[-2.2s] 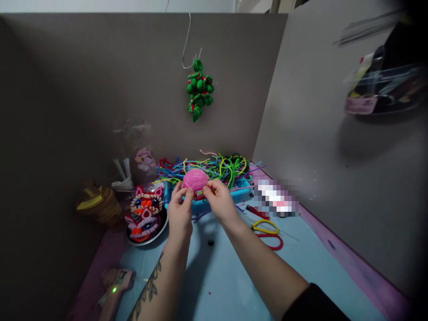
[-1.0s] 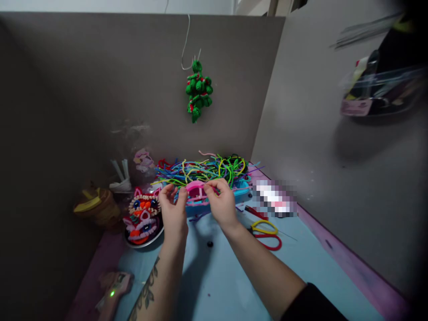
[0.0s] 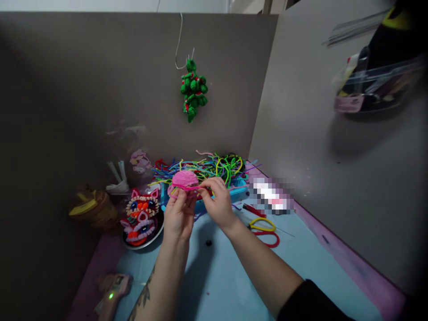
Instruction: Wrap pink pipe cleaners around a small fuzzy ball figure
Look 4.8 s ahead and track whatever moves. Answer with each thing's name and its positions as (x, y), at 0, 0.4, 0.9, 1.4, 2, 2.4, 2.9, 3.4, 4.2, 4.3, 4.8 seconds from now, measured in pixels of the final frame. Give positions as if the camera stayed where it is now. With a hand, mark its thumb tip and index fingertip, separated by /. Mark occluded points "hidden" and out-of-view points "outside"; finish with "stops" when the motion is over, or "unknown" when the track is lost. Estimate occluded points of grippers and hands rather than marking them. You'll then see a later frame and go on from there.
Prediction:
pink pipe-cleaner ball figure: (185, 182) (186, 182) (195, 181) (191, 198) (194, 200) (194, 200) (193, 198) (194, 185) (190, 183) stops
left hand: (188, 189)/(184, 187) (188, 188)/(185, 187) (185, 189)/(173, 182) (183, 204)/(192, 186) (183, 204)/(194, 187) (182, 204)/(194, 188) (183, 200)/(191, 184) (183, 197)/(183, 181) (193, 193)/(184, 185) (192, 192)/(184, 185) (191, 192)/(177, 188)
right hand: (200, 188)/(198, 190) (199, 185)/(200, 184) (204, 180)/(204, 187) (192, 198)/(190, 196) (191, 200)/(192, 205) (194, 196)/(196, 202) (194, 194)/(201, 197) (204, 184)/(206, 188) (200, 185)/(201, 189) stops

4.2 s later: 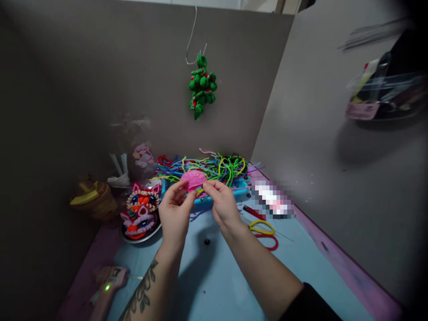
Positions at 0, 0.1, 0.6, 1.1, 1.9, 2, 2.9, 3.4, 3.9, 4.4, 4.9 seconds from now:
left hand: (197, 190)/(187, 182) (196, 189)/(187, 182) (195, 189)/(180, 185) (195, 188)/(177, 187) (194, 190)/(180, 183) (192, 190)/(179, 184) (194, 194)/(187, 184) (190, 188)/(182, 179) (188, 187)/(182, 180) stops
right hand: (203, 183)/(204, 187) (203, 184)/(203, 187) (202, 184)/(203, 190) (201, 186)/(201, 191) (205, 182)/(206, 184) (203, 185)/(206, 181) (199, 191)/(199, 191) (197, 190)/(195, 187) (203, 187)/(201, 189) (208, 189)/(203, 192) (211, 185)/(209, 193)

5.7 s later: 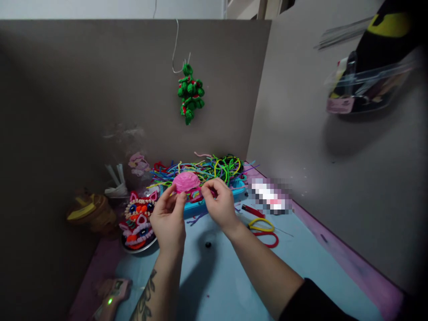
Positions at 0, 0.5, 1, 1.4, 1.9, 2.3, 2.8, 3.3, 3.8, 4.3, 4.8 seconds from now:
pink pipe-cleaner ball figure: (187, 184) (192, 183) (196, 197) (198, 196) (195, 192) (196, 185) (193, 187) (191, 186) (192, 191) (189, 198) (187, 198)
left hand: (185, 193)/(175, 185) (191, 194)/(181, 183) (204, 205)/(198, 184) (196, 199)/(196, 183) (198, 202)/(191, 180) (193, 198)/(188, 187) (194, 195)/(186, 182) (188, 192)/(184, 182) (193, 200)/(188, 181) (196, 206)/(192, 185) (193, 207)/(189, 195)
right hand: (204, 187)/(203, 192) (201, 183)/(201, 187) (199, 192)/(200, 195) (195, 194)/(196, 198) (201, 187)/(201, 190) (205, 182)/(206, 183) (200, 186)/(200, 189) (198, 188)/(198, 191) (197, 191)/(197, 196) (194, 199)/(194, 202) (196, 194)/(198, 193)

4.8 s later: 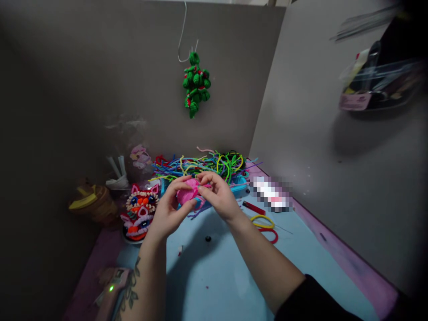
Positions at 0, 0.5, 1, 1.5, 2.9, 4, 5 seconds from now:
left hand: (196, 201)/(192, 189) (193, 197)/(191, 188) (192, 200)/(196, 188) (187, 197)/(192, 186) (184, 191)/(188, 182) (183, 197)/(188, 183) (185, 196)/(188, 182)
right hand: (198, 188)/(201, 188) (199, 189)/(199, 189) (203, 189)/(202, 196) (195, 190)/(195, 195) (192, 194)/(193, 197) (192, 192)/(191, 194) (191, 189)/(191, 194)

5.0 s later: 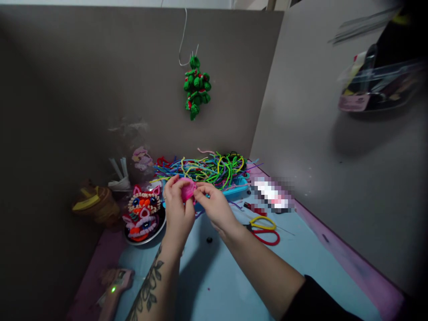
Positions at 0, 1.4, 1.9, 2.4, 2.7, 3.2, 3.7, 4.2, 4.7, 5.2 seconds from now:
left hand: (186, 196)/(189, 183) (187, 189)/(186, 184) (193, 195)/(194, 197) (199, 199)/(197, 190) (200, 197)/(197, 193) (198, 197)/(195, 193) (194, 193)/(192, 189) stops
right hand: (193, 189)/(193, 194) (196, 188)/(195, 187) (194, 191)/(197, 192) (200, 188)/(201, 193) (198, 188)/(201, 192) (202, 183)/(203, 184) (208, 188)/(205, 191) (201, 186)/(198, 187) (216, 180)/(209, 180) (199, 191)/(197, 190)

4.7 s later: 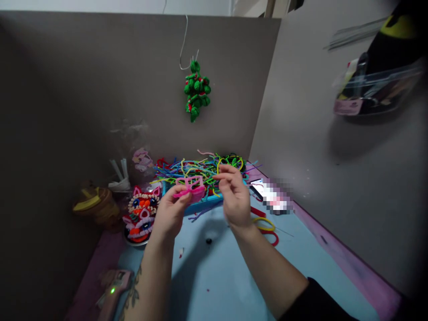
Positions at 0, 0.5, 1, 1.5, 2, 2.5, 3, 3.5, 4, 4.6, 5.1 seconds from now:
pink pipe-cleaner ball figure: (191, 189) (190, 193) (194, 197) (194, 199) (195, 193) (193, 188) (196, 185) (196, 184) (195, 185) (180, 194) (188, 193)
left hand: (192, 193)/(190, 193) (195, 194)/(192, 191) (199, 204)/(198, 195) (200, 208)/(196, 191) (188, 193)/(185, 187) (190, 194)/(188, 193) (191, 194)/(191, 191) (192, 193)/(193, 196) (186, 189)/(173, 177) (169, 181)/(174, 182) (171, 182)/(173, 182)
right hand: (215, 182)/(209, 181) (199, 192)/(197, 191) (201, 191)/(202, 195) (196, 195)/(194, 195) (199, 190)/(200, 192) (197, 192)/(194, 191) (198, 190)/(196, 188) (198, 192)/(194, 189) (203, 182)/(200, 182) (207, 178)/(209, 182) (196, 189)/(198, 194)

